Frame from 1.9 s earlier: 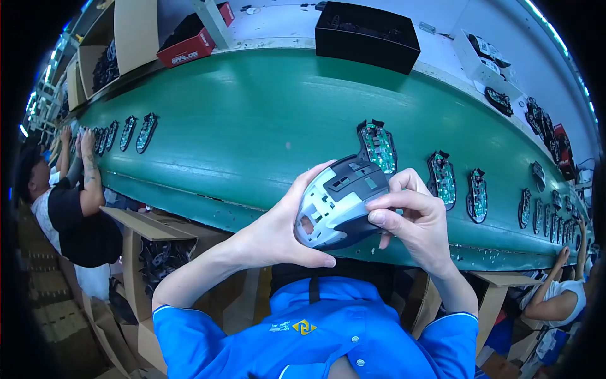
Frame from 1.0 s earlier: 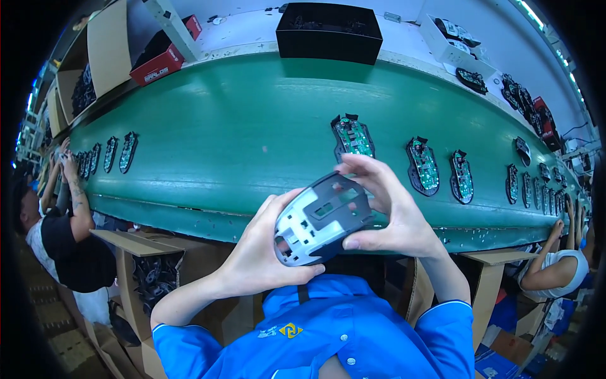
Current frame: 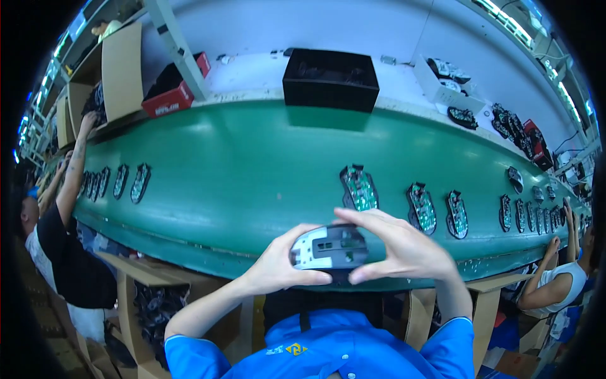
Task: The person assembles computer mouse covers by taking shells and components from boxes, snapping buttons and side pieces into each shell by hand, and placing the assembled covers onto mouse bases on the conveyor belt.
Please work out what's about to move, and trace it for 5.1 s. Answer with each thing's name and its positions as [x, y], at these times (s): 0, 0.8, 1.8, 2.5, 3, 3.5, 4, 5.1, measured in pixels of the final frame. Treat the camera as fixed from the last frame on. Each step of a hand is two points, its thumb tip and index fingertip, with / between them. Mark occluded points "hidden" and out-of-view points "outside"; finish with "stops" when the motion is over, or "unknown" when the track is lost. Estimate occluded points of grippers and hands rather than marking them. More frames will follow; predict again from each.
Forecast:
grey and black mouse shell: [329, 249] [254, 194] [251, 185] [320, 244] [347, 264] [350, 237] [342, 216] [358, 216]
black side piece: [339, 275] [241, 199] [238, 190] hidden hidden hidden hidden hidden
small black button piece: hidden hidden hidden [324, 242] [351, 255] [351, 225] [344, 207] [355, 208]
left hand: [330, 280]/[325, 231] [226, 189]/[266, 195] [223, 182]/[263, 172] [304, 216]/[343, 230] [351, 261]/[356, 216] [346, 236]/[350, 213] [338, 210]/[339, 191] [344, 226]/[334, 175]
right hand: [351, 283]/[341, 212] [318, 77]/[316, 72] [344, 62]/[344, 63] [358, 239]/[355, 222] [386, 253]/[367, 242] [366, 233]/[366, 192] [351, 239]/[371, 167] [357, 227]/[369, 187]

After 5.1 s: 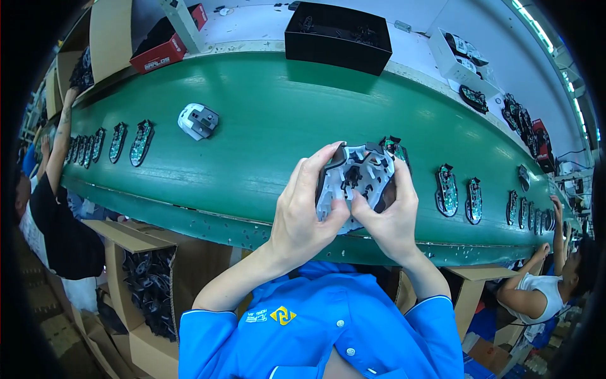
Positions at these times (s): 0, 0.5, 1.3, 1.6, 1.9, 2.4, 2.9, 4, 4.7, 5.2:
grey and black mouse shell: [355, 185] [431, 118] [442, 129] stops
grey and black mouse shell: [198, 121] [198, 121] [206, 87] [236, 141] [267, 150] [328, 195] [299, 190] [306, 199] [312, 213] [306, 210]
black side piece: hidden hidden hidden hidden hidden [464, 294] [327, 214] [322, 226] [321, 243] [316, 234]
left hand: [339, 195]/[334, 139] [182, 138]/[179, 99] [204, 89]/[197, 76] [204, 129]/[214, 109] [228, 140]/[239, 118] [313, 209]/[305, 165] [298, 255]/[287, 151] [307, 249]/[289, 173] [303, 256]/[295, 183] [300, 249]/[296, 186]
right hand: [352, 196]/[370, 155] [441, 138]/[438, 110] [416, 310]/[419, 305] [413, 275]/[419, 268] [425, 286]/[427, 286] [481, 274]/[464, 266] [351, 196]/[347, 179] [338, 215]/[344, 193] [320, 246]/[322, 160] [323, 234]/[317, 167]

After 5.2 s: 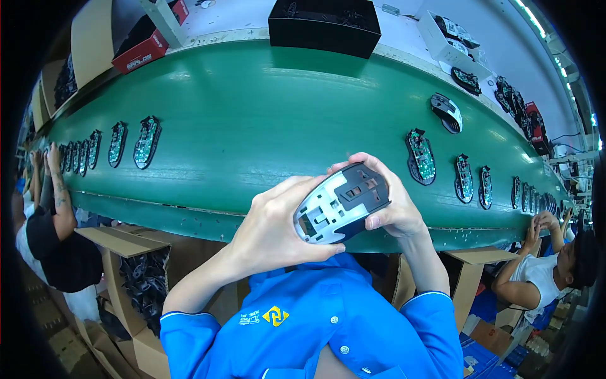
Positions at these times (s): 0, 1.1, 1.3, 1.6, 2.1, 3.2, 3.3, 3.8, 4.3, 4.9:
grey and black mouse shell: [342, 204] [216, 142] [215, 139] [231, 129] [297, 203] [311, 182] [315, 185] [321, 190] [311, 187] [315, 174]
black side piece: [353, 228] [206, 160] [205, 157] hidden hidden hidden hidden hidden hidden hidden
small black button piece: hidden hidden hidden [296, 26] [302, 203] [314, 185] [315, 186] [323, 185] [314, 184] [316, 163]
left hand: [336, 246]/[327, 179] [185, 153]/[233, 136] [181, 147]/[228, 131] [196, 124]/[251, 116] [278, 205]/[327, 193] [311, 183]/[318, 150] [311, 184]/[318, 149] [310, 197]/[321, 144] [311, 180]/[319, 154] [306, 169]/[308, 144]
right hand: [365, 229]/[345, 156] [321, 19]/[322, 13] [319, 27]/[325, 24] [313, 18]/[313, 18] [349, 207]/[326, 197] [343, 189]/[337, 166] [349, 194]/[342, 175] [369, 203]/[346, 182] [356, 191]/[334, 172] [320, 196]/[354, 111]

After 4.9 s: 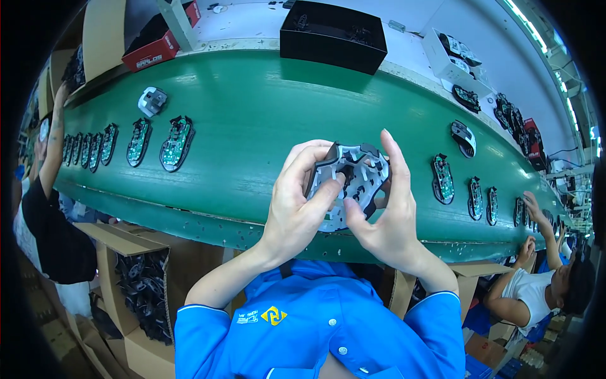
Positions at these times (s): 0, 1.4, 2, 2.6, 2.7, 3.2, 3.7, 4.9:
grey and black mouse shell: [347, 186] [393, 96] [404, 122] stops
grey and black mouse shell: [151, 101] [151, 101] [181, 85] [145, 45] [159, 56] [293, 127] [332, 176] [306, 190]
black side piece: hidden hidden hidden hidden hidden hidden [410, 262] [306, 229]
left hand: [339, 181]/[340, 160] [135, 99]/[115, 94] [173, 99]/[179, 84] [126, 46]/[154, 38] [130, 49]/[167, 43] [268, 108]/[289, 116] [331, 211]/[326, 158] [293, 251]/[296, 150]
right hand: [346, 204]/[380, 136] [406, 106]/[397, 82] [451, 324]/[450, 314] [413, 285]/[420, 280] [413, 286]/[418, 282] [421, 298]/[422, 300] [425, 270]/[425, 259] [327, 231]/[326, 208]

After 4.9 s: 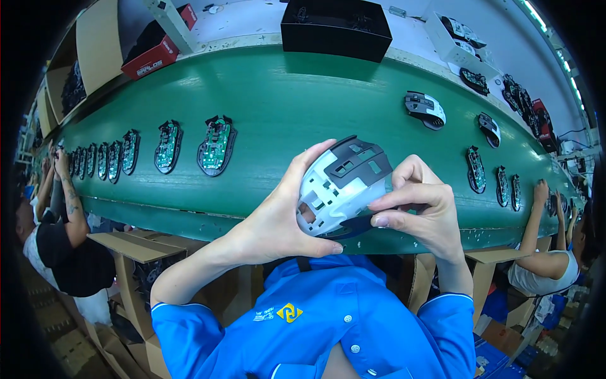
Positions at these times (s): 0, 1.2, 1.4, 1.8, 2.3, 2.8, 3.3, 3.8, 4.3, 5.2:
grey and black mouse shell: [343, 186] [334, 198] [340, 207] [349, 221] [338, 222] [330, 228] [335, 217] [305, 165] [213, 151] [219, 148]
black side piece: [352, 226] [351, 228] [351, 241] [358, 251] [342, 253] [330, 230] [318, 207] [307, 186] [198, 157] [202, 153]
left hand: [339, 250]/[333, 145] [326, 249]/[320, 161] [329, 256]/[327, 171] [336, 264]/[338, 182] [322, 261]/[325, 187] [316, 264]/[316, 190] [311, 245]/[327, 178] [292, 193]/[293, 143] [179, 155]/[218, 129] [181, 150]/[226, 132]
right hand: [374, 227]/[372, 203] [365, 224]/[376, 183] [365, 243]/[370, 137] [360, 266]/[348, 163] [344, 261]/[336, 171] [343, 276]/[333, 161] [338, 263]/[350, 141] [323, 186]/[323, 101] [310, 24]/[305, 18] [316, 13]/[321, 18]

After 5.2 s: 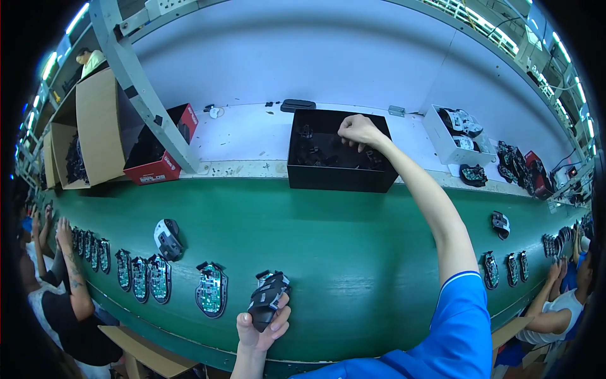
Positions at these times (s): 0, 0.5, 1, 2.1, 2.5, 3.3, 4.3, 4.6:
grey and black mouse shell: [268, 299] [247, 302] [245, 301] [346, 370] [347, 361] [343, 353] [365, 364] [382, 330]
black side piece: [260, 316] [234, 313] [232, 315] hidden hidden hidden hidden hidden
small black button piece: hidden hidden [316, 149] [348, 370] [348, 354] [342, 346] [361, 358] [379, 322]
left hand: [240, 315]/[278, 290] [213, 315]/[259, 284] [213, 309]/[251, 284] outside/[349, 340] [344, 359]/[346, 336] [337, 351]/[335, 333] [344, 369]/[338, 345] outside/[308, 312]
right hand: [340, 133]/[344, 137] [335, 146]/[340, 144] [320, 150]/[326, 147] outside/[384, 374] [375, 370]/[355, 359] [351, 359]/[373, 312] [362, 366]/[388, 328] [387, 339]/[374, 277]

